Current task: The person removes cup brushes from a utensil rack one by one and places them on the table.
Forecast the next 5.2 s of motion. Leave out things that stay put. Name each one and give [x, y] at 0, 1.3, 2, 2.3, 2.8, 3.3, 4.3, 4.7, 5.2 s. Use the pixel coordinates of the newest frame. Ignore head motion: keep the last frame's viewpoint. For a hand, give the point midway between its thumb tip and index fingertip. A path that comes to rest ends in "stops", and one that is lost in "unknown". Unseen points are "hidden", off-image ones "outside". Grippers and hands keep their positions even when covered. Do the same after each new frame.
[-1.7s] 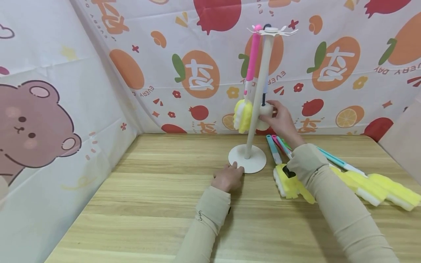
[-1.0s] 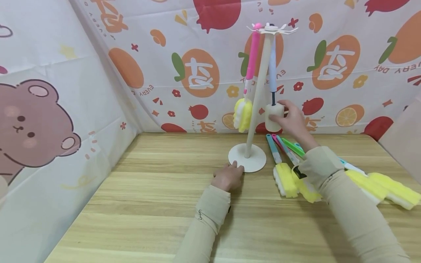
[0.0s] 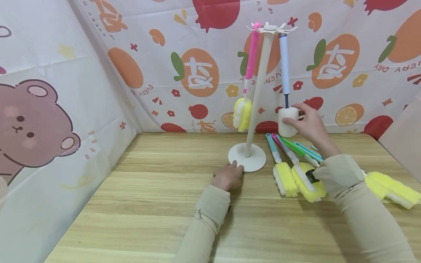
white sponge cup brush with pale blue handle: [286, 91] [304, 97] [309, 108] [313, 112] [308, 119] [308, 126] [307, 137] [307, 147] [307, 149]
right hand: [277, 112] [298, 119] [307, 130] [312, 133] [309, 140] [313, 145] [317, 154] [314, 159] [314, 161]

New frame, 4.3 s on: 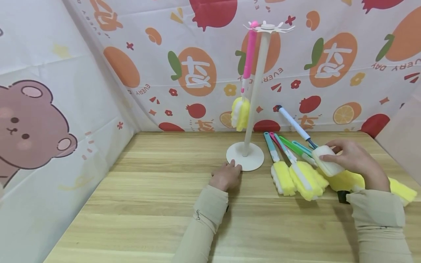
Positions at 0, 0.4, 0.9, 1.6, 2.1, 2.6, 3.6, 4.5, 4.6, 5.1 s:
white sponge cup brush with pale blue handle: [305, 136] [306, 145] [306, 147] [306, 151] [307, 152] [308, 152] [309, 154] [313, 156] stops
right hand: [314, 153] [312, 158] [311, 160] [310, 161] [310, 160] [311, 159] [314, 155] [311, 142] [310, 139] [307, 129]

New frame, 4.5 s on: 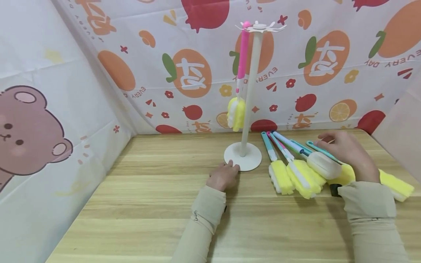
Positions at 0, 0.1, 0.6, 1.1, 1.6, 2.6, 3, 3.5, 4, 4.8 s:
right hand: [307, 140] [306, 138] [302, 127] [297, 119] [282, 116] [259, 112] [247, 110] [240, 104] [234, 103] [225, 98]

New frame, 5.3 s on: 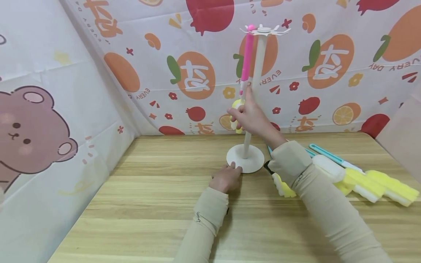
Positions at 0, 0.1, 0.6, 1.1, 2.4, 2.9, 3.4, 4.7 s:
yellow sponge cup brush with pink handle: [244, 81] [244, 81] [241, 80] [235, 81] [232, 85] [239, 93] [246, 94] [264, 101]
right hand: [227, 95] [227, 94] [220, 94] [218, 94] [218, 96] [225, 103] [231, 104] [248, 110]

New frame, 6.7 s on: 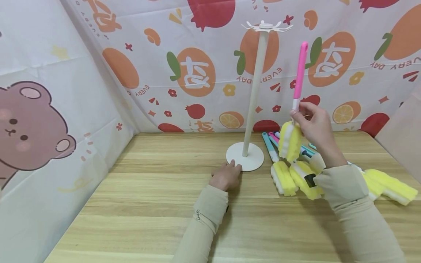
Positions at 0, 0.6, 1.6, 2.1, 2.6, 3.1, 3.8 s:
yellow sponge cup brush with pink handle: [296, 100] [311, 101] [320, 102] [325, 105] [326, 113] [327, 120] [326, 128]
right hand: [283, 107] [297, 108] [310, 107] [316, 110] [317, 119] [321, 125] [321, 132]

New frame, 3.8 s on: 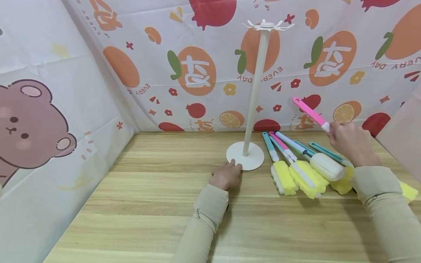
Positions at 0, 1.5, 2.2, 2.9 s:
yellow sponge cup brush with pink handle: [327, 128] [323, 145] [322, 149] [321, 149]
right hand: [322, 132] [317, 147] [316, 151] [316, 147]

